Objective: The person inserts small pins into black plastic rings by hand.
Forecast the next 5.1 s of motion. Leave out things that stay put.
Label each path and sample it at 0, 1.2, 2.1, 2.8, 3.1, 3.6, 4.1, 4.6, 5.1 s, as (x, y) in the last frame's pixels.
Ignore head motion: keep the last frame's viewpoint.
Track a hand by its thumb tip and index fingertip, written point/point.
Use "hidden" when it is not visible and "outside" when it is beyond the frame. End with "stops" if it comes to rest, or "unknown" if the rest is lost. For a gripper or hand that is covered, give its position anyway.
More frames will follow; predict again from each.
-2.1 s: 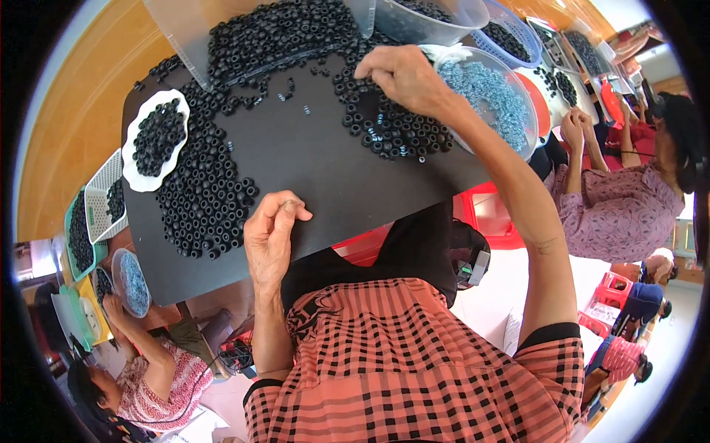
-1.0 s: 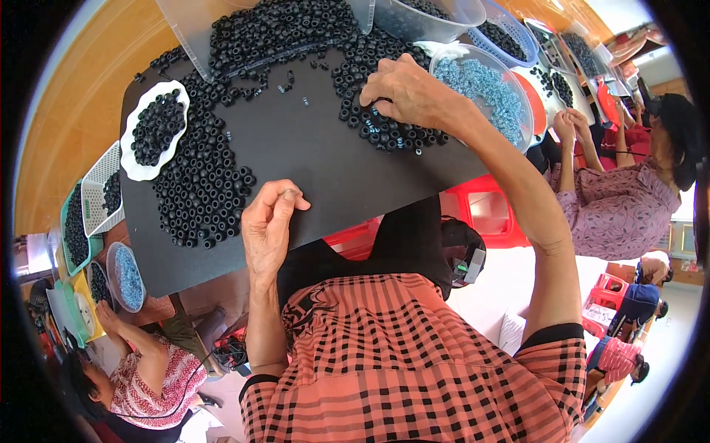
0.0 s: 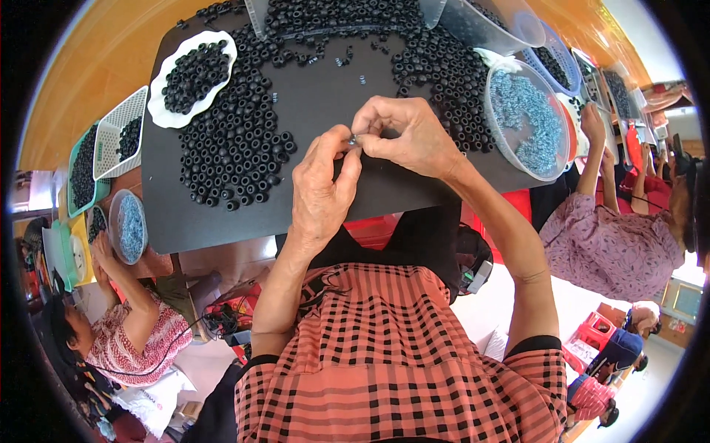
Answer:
small blue metal coil springs: (353, 141) (356, 141) (361, 142) (359, 143) (363, 139) (362, 135) (364, 132) stops
left hand: (352, 153)/(348, 131) (350, 144)/(355, 150) (358, 150)/(357, 138) (351, 150)/(352, 136) (351, 140)/(354, 154) (355, 141)/(358, 129) (361, 138)/(364, 139) (358, 138)/(363, 111) (359, 133)/(359, 133)
right hand: (365, 141)/(361, 135) (363, 146)/(365, 142) (369, 142)/(370, 137) (367, 144)/(365, 137) (367, 136)/(368, 134) (367, 133)/(368, 133) (371, 135)/(372, 131) (372, 129)/(375, 127) (374, 132)/(375, 126)

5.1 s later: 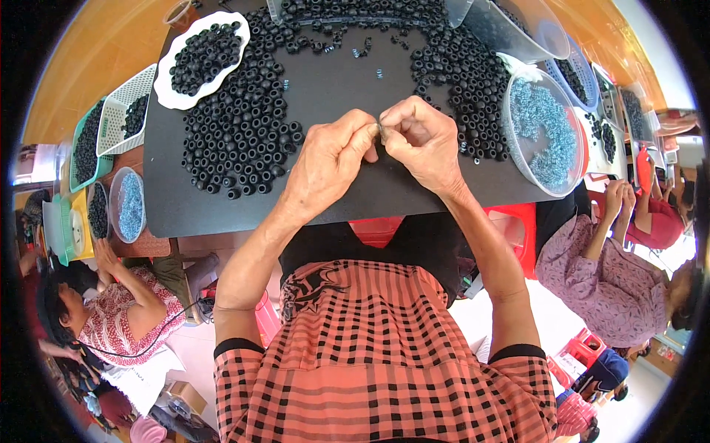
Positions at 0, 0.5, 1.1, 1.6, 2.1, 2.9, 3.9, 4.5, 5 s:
left hand: (369, 132)/(369, 131) (372, 136)/(374, 125) (371, 130)/(369, 130) (370, 127)/(368, 144) (363, 141)/(371, 124) (366, 139)/(360, 142) (368, 136)/(371, 122) (369, 121)/(372, 140) (365, 142)/(375, 123)

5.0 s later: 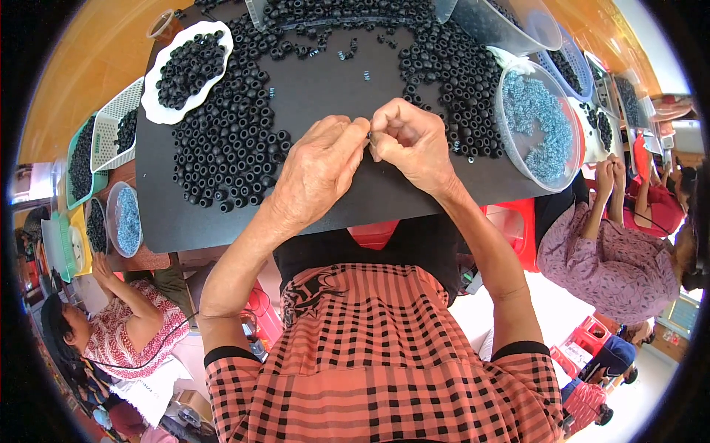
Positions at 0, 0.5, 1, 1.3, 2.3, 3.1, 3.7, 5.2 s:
left hand: (356, 146)/(365, 126) (359, 143)/(364, 142) (353, 129)/(365, 145) (353, 126)/(362, 140) (356, 143)/(355, 140) (360, 140)/(356, 147) (361, 135)/(360, 138) (356, 128)/(362, 145)

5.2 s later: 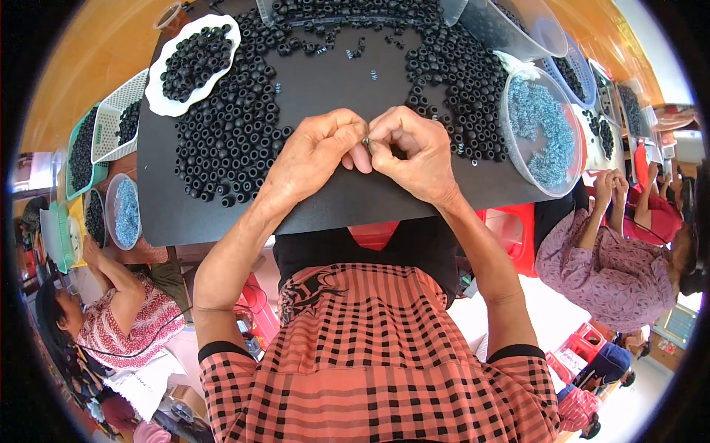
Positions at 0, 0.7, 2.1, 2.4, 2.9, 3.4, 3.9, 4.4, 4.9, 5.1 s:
left hand: (360, 128)/(365, 145) (352, 136)/(369, 113) (361, 151)/(361, 146) (360, 142)/(361, 137) (361, 147)/(364, 130) (364, 138)/(367, 150) (363, 139)/(363, 133) (359, 145)/(362, 125) stops

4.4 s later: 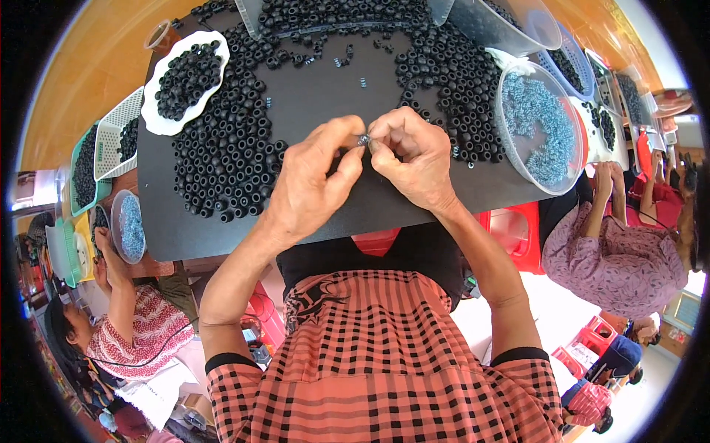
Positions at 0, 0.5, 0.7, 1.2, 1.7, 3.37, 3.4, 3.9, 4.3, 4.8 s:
left hand: (355, 151)/(358, 131) (350, 150)/(355, 134) (351, 149)/(357, 137) (355, 144)/(359, 158) (357, 148)/(357, 143) (361, 154)/(358, 143) (362, 155)/(359, 141) (358, 149)/(364, 165) (355, 152)/(360, 129) (352, 143)/(356, 149)

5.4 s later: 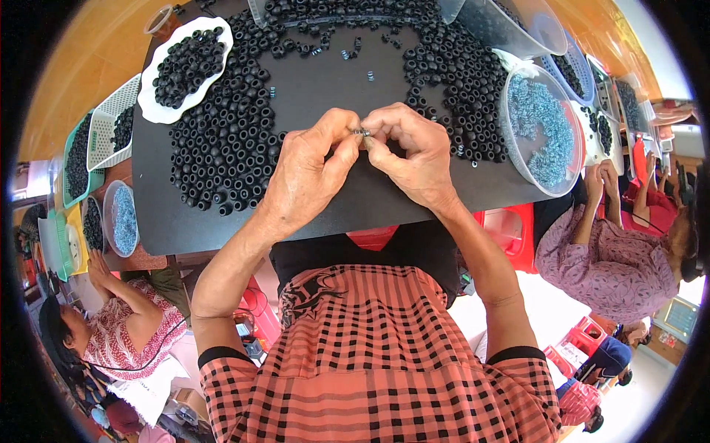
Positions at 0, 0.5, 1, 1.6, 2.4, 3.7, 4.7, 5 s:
left hand: (351, 140)/(351, 132) (352, 148)/(355, 135) (351, 148)/(362, 128) (354, 145)/(359, 142) (358, 149)/(357, 143) (364, 145)/(364, 144) (357, 141)/(361, 131) (357, 138)/(359, 130)
right hand: (373, 140)/(368, 127) (372, 142)/(368, 134) (374, 138)/(369, 135) (365, 146)/(368, 135) (373, 145)/(370, 138) (377, 143)/(379, 138) (376, 140)/(373, 126) (375, 137)/(379, 126)

